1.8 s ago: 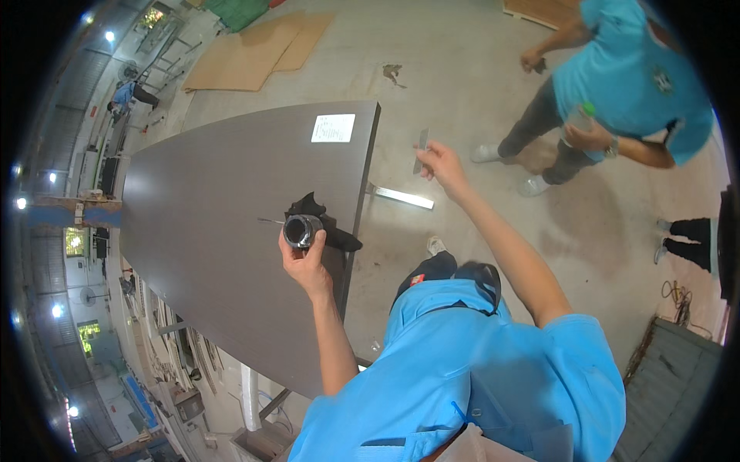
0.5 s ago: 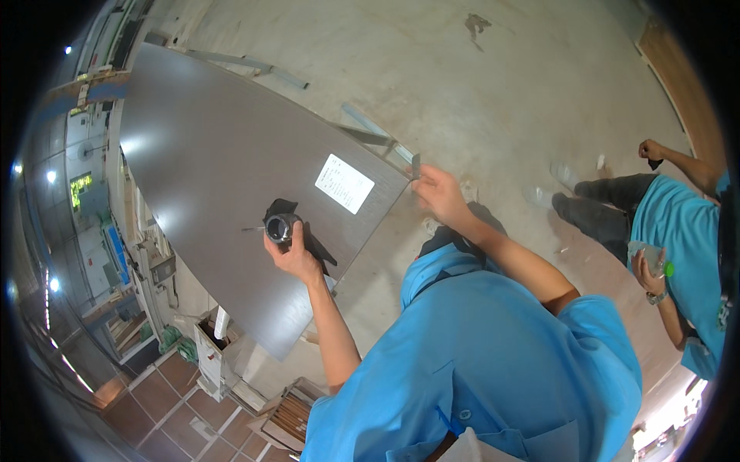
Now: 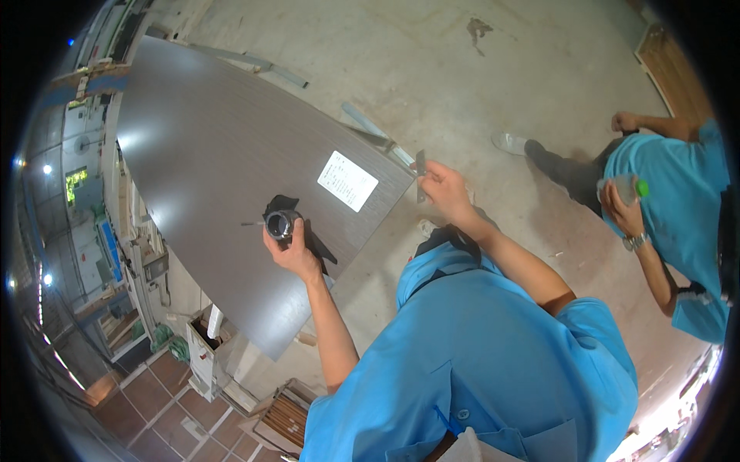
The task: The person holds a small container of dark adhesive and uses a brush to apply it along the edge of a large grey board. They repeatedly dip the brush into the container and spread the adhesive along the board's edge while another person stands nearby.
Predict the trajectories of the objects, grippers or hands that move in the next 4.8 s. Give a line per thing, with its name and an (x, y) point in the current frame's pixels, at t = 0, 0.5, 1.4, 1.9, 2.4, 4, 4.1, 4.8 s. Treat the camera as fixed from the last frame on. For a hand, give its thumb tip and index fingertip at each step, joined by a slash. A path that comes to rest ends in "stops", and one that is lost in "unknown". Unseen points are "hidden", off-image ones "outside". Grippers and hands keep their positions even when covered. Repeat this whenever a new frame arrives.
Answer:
small container of dark adhesive: (281, 225) (290, 227) (310, 233) (323, 233) (333, 235) (380, 260) (380, 265) (461, 338)
thin small brush: (252, 223) (261, 225) (280, 230) (293, 231) (305, 233) (349, 263) (347, 270) (428, 326)
black cloth rag: (311, 238) (322, 241) (343, 247) (354, 249) (366, 252) (387, 243) (385, 248) (445, 316)
flat metal blade: (421, 174) (439, 173) (459, 180) (457, 184) (472, 196) (507, 189) (496, 191) (404, 263)
left hand: (299, 220)/(275, 216) (308, 223)/(282, 219) (329, 227)/(304, 223) (342, 229)/(316, 225) (351, 231)/(330, 227) (401, 255)/(366, 255) (401, 261)/(366, 261) (487, 337)/(452, 321)
right hand: (420, 179)/(412, 167) (439, 176)/(430, 164) (463, 180)/(452, 166) (463, 194)/(452, 180) (478, 191)/(471, 192) (514, 210)/(505, 203) (501, 215)/(493, 207) (456, 314)/(435, 307)

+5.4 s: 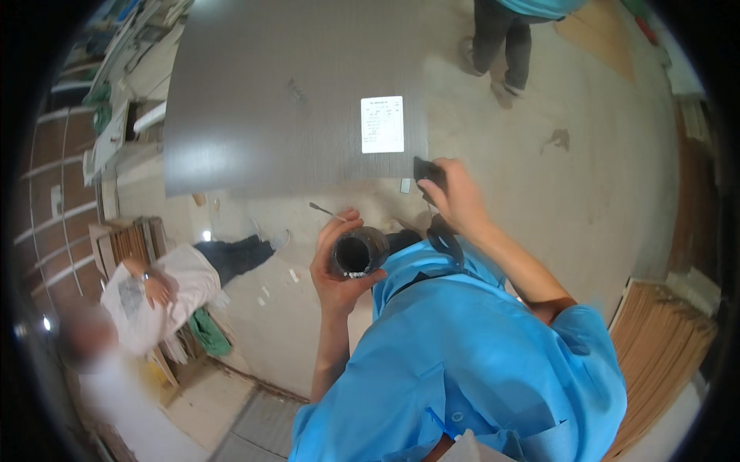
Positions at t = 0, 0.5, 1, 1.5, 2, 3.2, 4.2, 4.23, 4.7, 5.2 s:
small container of dark adhesive: (357, 252) (397, 316) (444, 324) (496, 311) (497, 314) (508, 344) (504, 355) (504, 354) (481, 344) (485, 345)
thin small brush: (327, 211) (363, 293) (417, 300) (484, 292) (519, 318) (526, 352) (522, 357) (521, 355) (474, 282) (459, 268)
black cloth rag: (429, 174) (439, 181) (457, 255) (517, 298) hidden hidden hidden hidden (503, 279) (489, 274)
left hand: (390, 272)/(358, 221) (423, 327)/(390, 295) (464, 333)/(441, 311) (510, 324)/(494, 294) (504, 317)/(489, 305) (510, 347)/(501, 340) (504, 355)/(498, 352) (504, 354)/(496, 351) (499, 344)/(472, 334) (501, 345)/(475, 338)
right hand: (421, 181)/(430, 166) (434, 183)/(445, 175) (455, 237)/(450, 233) (491, 289)/(484, 286) (542, 312)/(535, 316) (542, 350)/(538, 353) (537, 356)/(533, 353) (536, 354)/(532, 351) (488, 281)/(485, 273) (470, 269)/(468, 262)

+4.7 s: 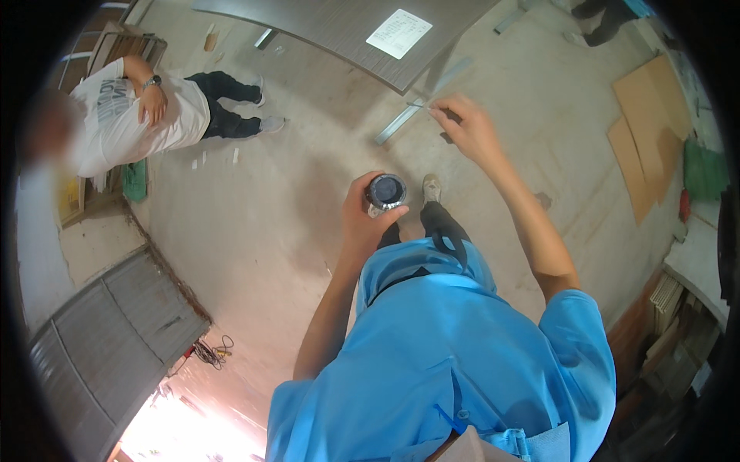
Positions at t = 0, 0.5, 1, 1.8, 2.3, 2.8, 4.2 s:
small container of dark adhesive: (386, 193) (388, 199) (388, 203) (380, 207) stops
thin small brush: (420, 106) (413, 90) (413, 97) hidden hidden (390, 100) (413, 68)
black cloth rag: (450, 125) (438, 118) (439, 120) (403, 84) (420, 146) (408, 132) (417, 104)
left hand: (405, 207)/(383, 173) (407, 213)/(383, 182) (407, 216)/(383, 185) (403, 219)/(374, 187) stops
right hand: (435, 111)/(436, 107) (422, 96)/(424, 92) (425, 101)/(427, 97) (386, 106)/(387, 104) (415, 125)/(416, 120) (401, 106)/(402, 103) (416, 75)/(419, 75)

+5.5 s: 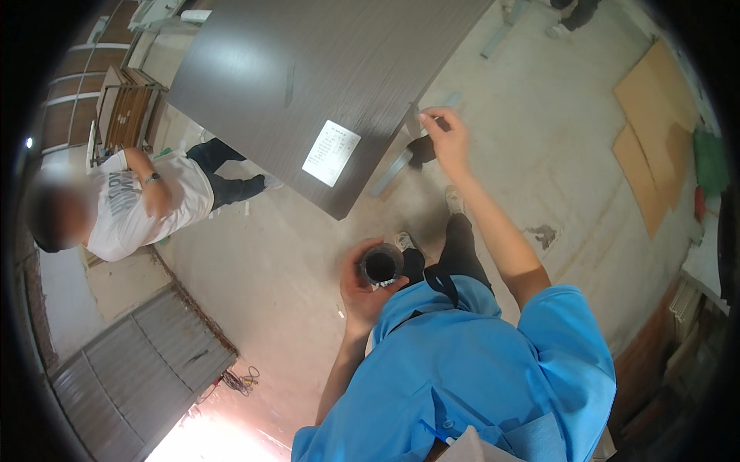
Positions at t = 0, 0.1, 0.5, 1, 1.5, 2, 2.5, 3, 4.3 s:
small container of dark adhesive: (380, 266) (379, 264) (396, 247) (402, 238) (402, 238) (399, 241) (386, 244) (406, 221) (471, 165)
thin small brush: (415, 110) (407, 109) (403, 105) (392, 109) (381, 113) (414, 81) (432, 56) (422, 72) (418, 74)
black cloth rag: (422, 149) (423, 143) (423, 128) (407, 136) (408, 143) (421, 113) (435, 95) (441, 97) (446, 81)
left hand: (406, 280)/(376, 241) (407, 278)/(376, 239) (425, 265)/(389, 221) (431, 256)/(396, 212) (434, 251)/(401, 209) (427, 257)/(396, 213) (414, 260)/(384, 216) (432, 240)/(402, 196) (505, 177)/(459, 140)
right hand: (420, 118)/(422, 117) (414, 119)/(416, 117) (409, 110)/(411, 105) (392, 130)/(394, 125) (404, 106)/(407, 105) (419, 84)/(422, 84) (434, 69)/(438, 69) (427, 80)/(431, 78) (431, 79)/(434, 78)

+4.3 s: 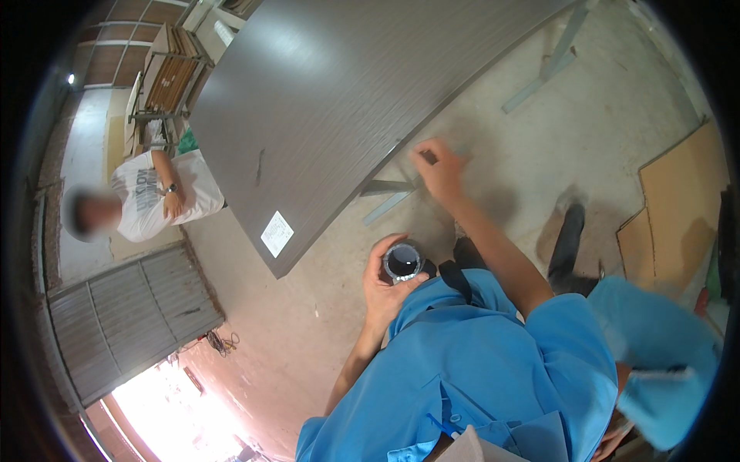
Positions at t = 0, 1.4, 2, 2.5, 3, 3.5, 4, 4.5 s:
small container of dark adhesive: (402, 260) hidden (418, 251) (421, 251) (422, 239) (463, 291) (440, 290) (425, 272)
thin small brush: (404, 146) hidden hidden hidden (448, 229) (481, 307) (457, 296) (429, 284)
black cloth rag: (429, 157) (457, 140) (467, 124) (465, 133) (484, 251) (507, 310) (485, 294) (459, 277)
right hand: (414, 153)/(418, 151) (456, 111)/(460, 110) (455, 117)/(460, 115) (468, 104)/(473, 101) (468, 226)/(464, 219) (493, 302)/(489, 303) (471, 293)/(466, 291) (447, 285)/(430, 276)

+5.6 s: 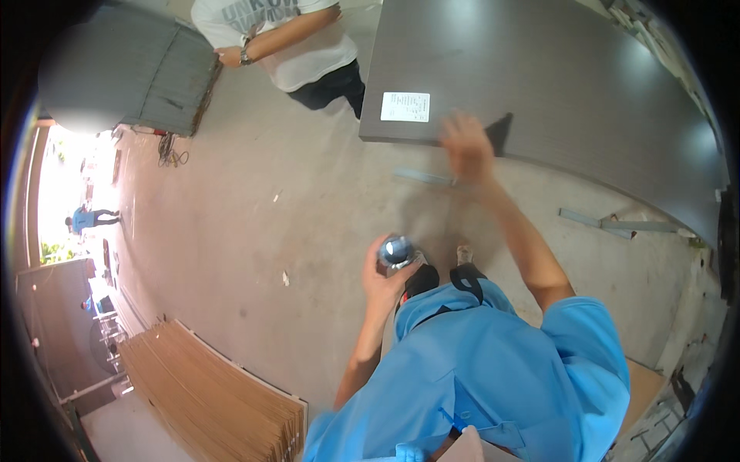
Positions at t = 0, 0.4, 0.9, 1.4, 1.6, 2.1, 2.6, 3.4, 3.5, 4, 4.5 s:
small container of dark adhesive: (395, 252) (357, 246) (391, 241) (362, 258) (374, 255) (467, 247) (514, 265) (497, 263) (494, 253) (481, 211) (479, 219)
thin small brush: (401, 243) (356, 234) (393, 229) (360, 247) (375, 245) (474, 238) (528, 264) (514, 288) (510, 280) (500, 238) (494, 239)
black cloth rag: (498, 133) (418, 120) (552, 160) (381, 122) (467, 131) (550, 264) (543, 277) (529, 303) (527, 294) hidden hidden
left hand: (421, 266)/(397, 235) (376, 261)/(353, 230) (405, 258)/(390, 224) (382, 273)/(359, 241) (392, 274)/(373, 239) (471, 269)/(471, 229) (515, 284)/(520, 248) (496, 279)/(498, 247) (494, 269)/(494, 233) (484, 229)/(486, 184) (481, 233)/(485, 195)
right hand: (448, 137)/(453, 121) (373, 135)/(370, 120) (548, 148)/(559, 138) (369, 146)/(353, 135) (456, 155)/(437, 135) (554, 230)/(549, 222) (534, 271)/(537, 262) (523, 297)/(523, 296) (521, 289)/(520, 286) (512, 250)/(513, 244) (507, 253)/(503, 242)

